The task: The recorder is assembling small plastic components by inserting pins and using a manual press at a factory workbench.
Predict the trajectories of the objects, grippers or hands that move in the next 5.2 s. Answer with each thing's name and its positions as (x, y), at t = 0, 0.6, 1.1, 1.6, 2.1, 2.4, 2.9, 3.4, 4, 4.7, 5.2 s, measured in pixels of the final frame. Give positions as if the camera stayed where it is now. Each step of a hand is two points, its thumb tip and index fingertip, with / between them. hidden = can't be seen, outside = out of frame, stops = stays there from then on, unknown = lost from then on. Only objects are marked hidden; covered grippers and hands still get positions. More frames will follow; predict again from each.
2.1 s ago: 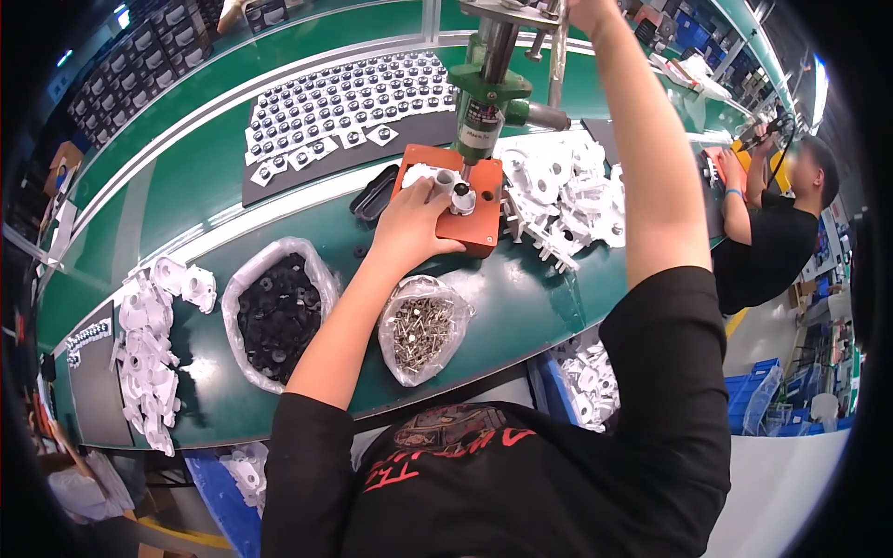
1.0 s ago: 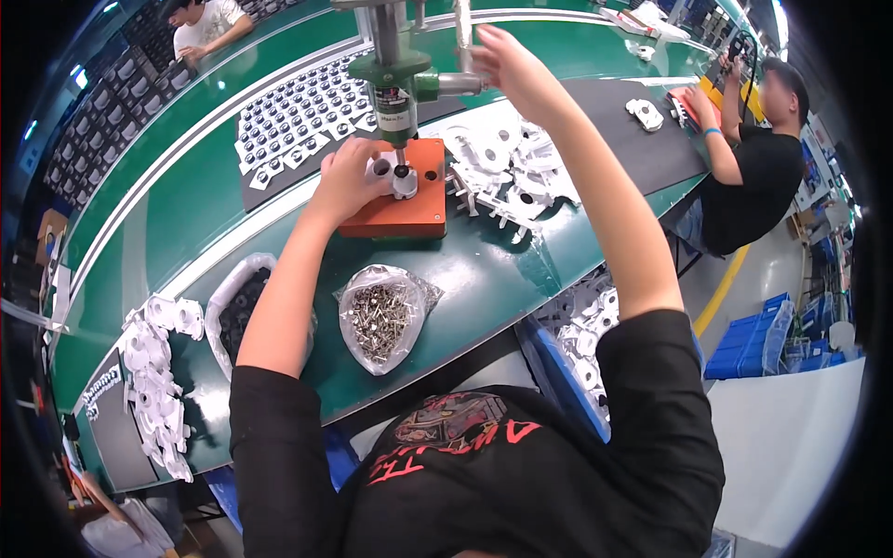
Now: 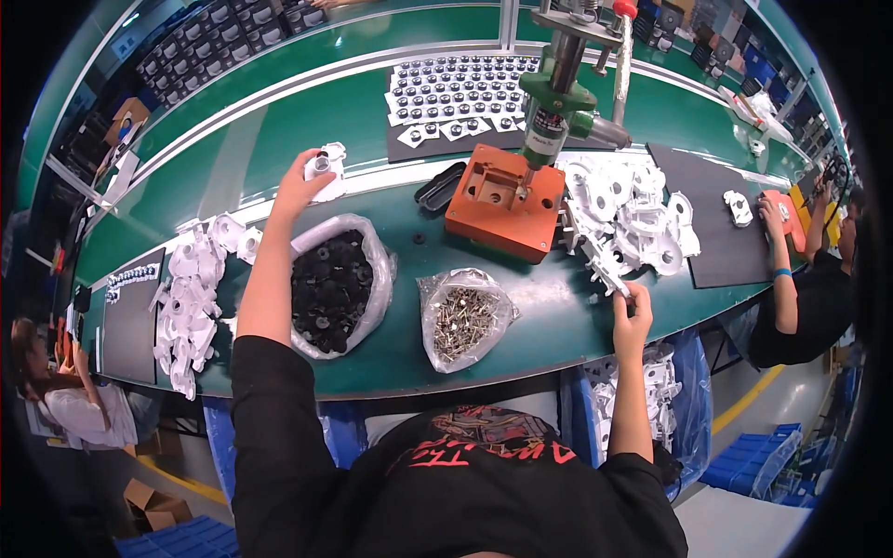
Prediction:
white plastic housing assembly: (326, 170) (599, 120) stops
white plastic base with prongs: (606, 271) (639, 287) (619, 303) (489, 325) (465, 316) (450, 276) (486, 206) (500, 194) stops
white plastic cover with spout: (250, 246) (250, 246) (262, 255) (401, 291) (437, 292) (420, 259) (480, 193) (497, 185) stops
left hand: (332, 173)/(319, 151) (258, 208)/(247, 191) (259, 247)/(251, 238) (404, 260)/(424, 267) (453, 288)/(463, 267) (460, 310)/(445, 262) (456, 210)/(462, 194) (491, 199)/(493, 191) (333, 268)/(331, 262) (325, 290)/(321, 278) (304, 287)/(296, 285)
right hand: (618, 293)/(621, 288) (667, 290)/(662, 277) (649, 288)/(625, 288) (488, 360)/(519, 253) (462, 346)/(484, 253) (444, 292)/(484, 210) (441, 324)/(439, 304) (450, 322)/(448, 310) (460, 299)/(454, 282) (458, 293)/(464, 289) (464, 297)/(462, 291)

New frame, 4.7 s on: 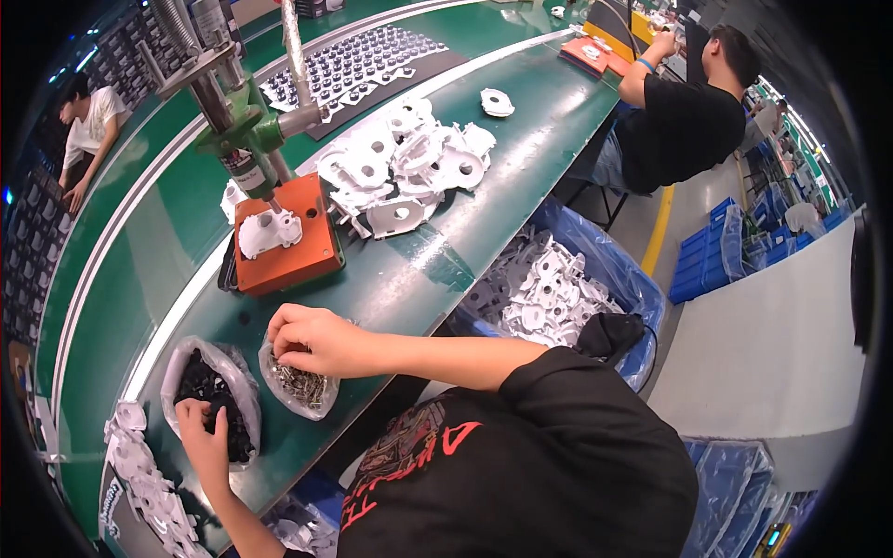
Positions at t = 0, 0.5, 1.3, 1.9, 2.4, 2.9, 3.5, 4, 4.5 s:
small black disc: hidden (200, 420) (219, 241) (289, 217) stops
small metal pin: hidden (278, 358) (323, 343) (364, 319) (359, 297) (297, 204) (293, 208) (294, 207) (291, 214)
left hand: (216, 413)/(207, 407) (203, 421)/(197, 425) (220, 241)/(224, 246) (284, 210)/(282, 208) (271, 207)/(268, 194) (287, 281)/(268, 244) (289, 280)/(272, 239) stops
right hand: (283, 361)/(285, 354) (291, 359)/(285, 357) (332, 346)/(335, 336) (371, 319)/(373, 310) (365, 301)/(363, 290) (301, 204)/(300, 194) (293, 208)/(297, 200) (295, 209)/(295, 198) (304, 223)/(293, 214)

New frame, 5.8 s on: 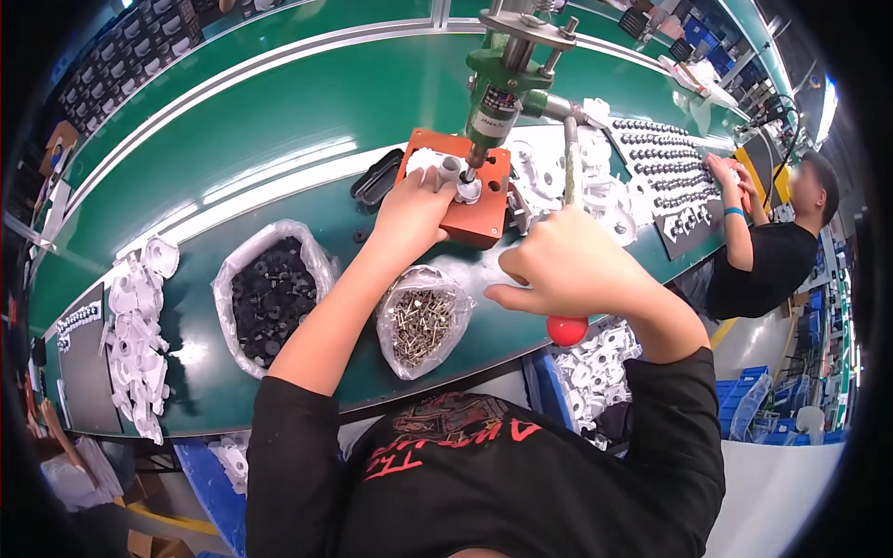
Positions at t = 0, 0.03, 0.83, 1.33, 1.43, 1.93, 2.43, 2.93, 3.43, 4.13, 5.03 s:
metal press lever with red knob: (573, 202) (578, 206) (584, 69) stops
white plastic base with prongs: (442, 180) (447, 181) (481, 185) (357, 114) (336, 117) (428, 139) stops
white plastic cover with spout: (442, 169) (447, 169) (468, 173) (334, 106) (321, 110) (366, 104) stops
white plastic base with prongs: (567, 232) (567, 232) (567, 232) (546, 243) (546, 251) (539, 274) (535, 294) (546, 284) (484, 339) (468, 352) (424, 210)
white plastic cover with spout: (160, 257) (160, 257) (160, 257) (160, 257) (160, 257) (161, 249) (165, 258) (205, 230) (465, 350) (454, 366) (419, 199)
left hand: (435, 234)/(447, 180) (438, 233)/(449, 180) (465, 175)/(465, 152) (338, 118)/(321, 116) (329, 116)/(304, 108) (177, 255)/(159, 238) (155, 241)/(151, 229) (181, 221)/(198, 210) (426, 273)/(466, 270) (453, 285)/(471, 290) (405, 237)/(393, 227)
right hand: (498, 294)/(546, 276) (499, 294)/(543, 273) (581, 177)/(576, 167) (562, 252)/(566, 230) (563, 257)/(568, 238) (557, 280)/(561, 273) (543, 297)/(545, 273) (557, 267)/(554, 256) (491, 258)/(485, 240) (474, 272)/(454, 269) (454, 274)/(450, 264)

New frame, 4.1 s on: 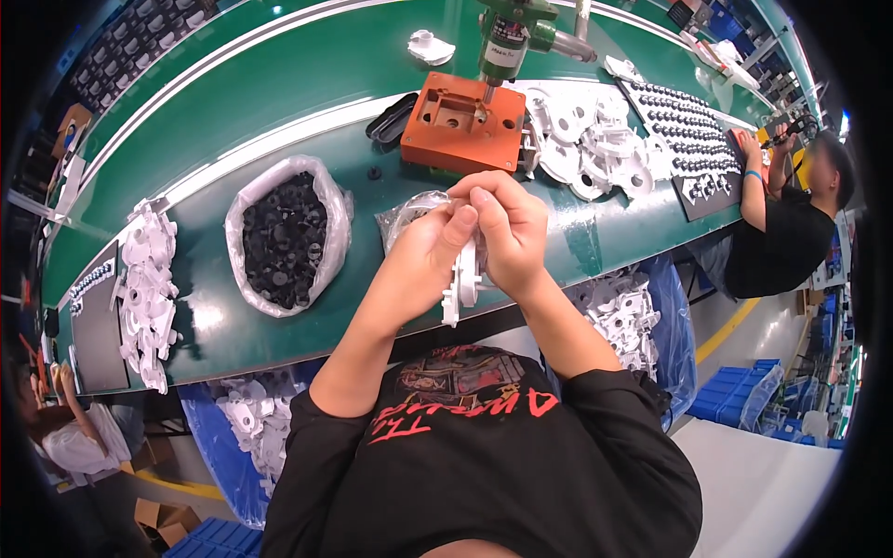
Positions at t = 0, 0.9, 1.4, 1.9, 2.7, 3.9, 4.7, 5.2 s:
white plastic base with prongs: (470, 269) (426, 127) (475, 114) (467, 122) (456, 119) (456, 119) (456, 119) (465, 120)
white plastic cover with spout: (453, 279) (418, 112) (473, 102) (465, 109) stops
small metal pin: hidden hidden hidden hidden hidden (406, 233) (493, 106) (482, 111)
left hand: (455, 197)/(478, 216) (409, 158)/(397, 149) (453, 114)/(456, 107) (453, 125)/(453, 119) (280, 209)/(278, 191) (471, 100)/(467, 98) (464, 104)/(466, 100) (471, 135)/(458, 100)
right hand: (478, 189)/(459, 189) (460, 198)/(457, 191) (425, 262)/(419, 249) (425, 260)/(416, 250) (420, 247)/(416, 233) (412, 244)/(413, 229) (503, 109)/(504, 104) (485, 112)/(487, 107)

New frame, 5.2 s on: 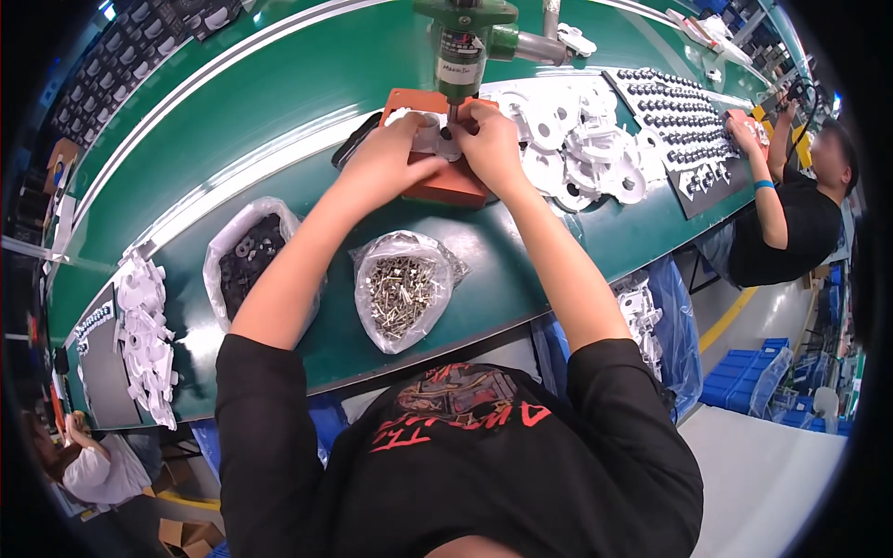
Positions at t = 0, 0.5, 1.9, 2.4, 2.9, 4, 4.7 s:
metal press lever with red knob: (551, 17) (551, 17) (559, 153) outside outside stops
white plastic base with prongs: (430, 142) (422, 141) (414, 136) (427, 143) (229, 137) (327, 106) (327, 106)
white plastic cover with spout: (426, 130) (421, 127) (413, 124) (420, 129) (216, 133) (322, 98) (322, 98)
white plastic base with prongs: hidden hidden hidden hidden (546, 138) (527, 181) (394, 235)
white plastic cover with spout: hidden hidden hidden hidden hidden (141, 279) (337, 222)
left hand: (438, 158)/(422, 118) (432, 196)/(427, 130) (433, 198)/(428, 135) (433, 137)/(433, 107) (320, 107)/(289, 93) (142, 294)/(146, 282) (369, 265)/(300, 199)
right hand: (454, 127)/(456, 120) (465, 143)/(452, 129) (467, 286)/(508, 252) outside (534, 148)/(545, 119) (548, 185)/(539, 157) (424, 232)/(415, 185)

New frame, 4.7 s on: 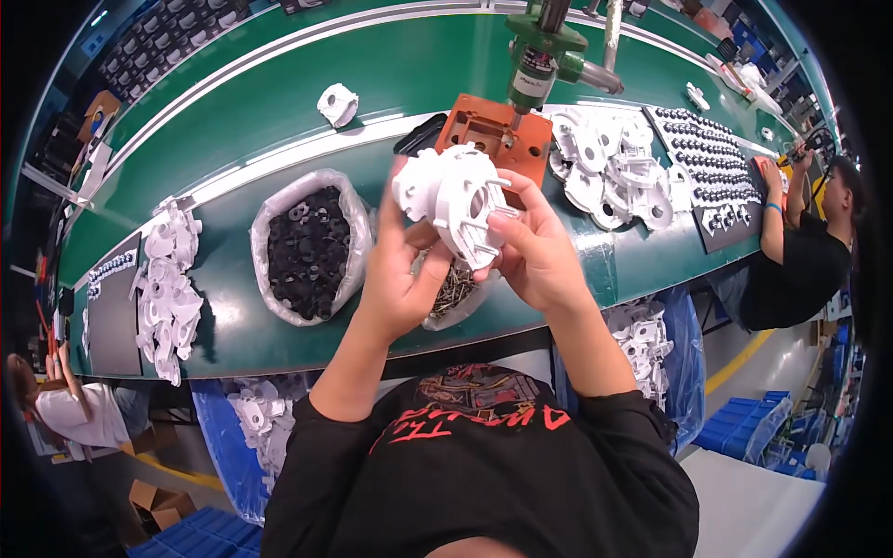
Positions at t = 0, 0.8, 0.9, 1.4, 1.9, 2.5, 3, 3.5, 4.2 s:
white plastic base with prongs: (472, 206) (466, 218) (461, 208) (502, 135) (495, 143) (485, 141) stops
white plastic cover with spout: (421, 187) (433, 204) (427, 179) (500, 122) (494, 131) (486, 132) stops
small black disc: hidden hidden hidden hidden hidden hidden (326, 230) (426, 126) (504, 144)
small metal pin: hidden hidden hidden hidden hidden hidden (460, 252) (504, 216) (533, 135)
left hand: (441, 232)/(389, 162) (441, 244)/(421, 204) (437, 233)/(419, 204) (483, 141)/(486, 138) (473, 145)/(473, 141) (408, 133)/(407, 128) (322, 238)/(314, 232) (427, 126)/(417, 137) (495, 136)/(494, 125)
right hand: (494, 211)/(485, 174) (476, 233)/(472, 194) (469, 236)/(478, 200) (455, 275)/(449, 259) (459, 274)/(456, 263) (471, 263)/(455, 251) (475, 255)/(469, 246) (510, 225)/(508, 214) (538, 138)/(537, 133)

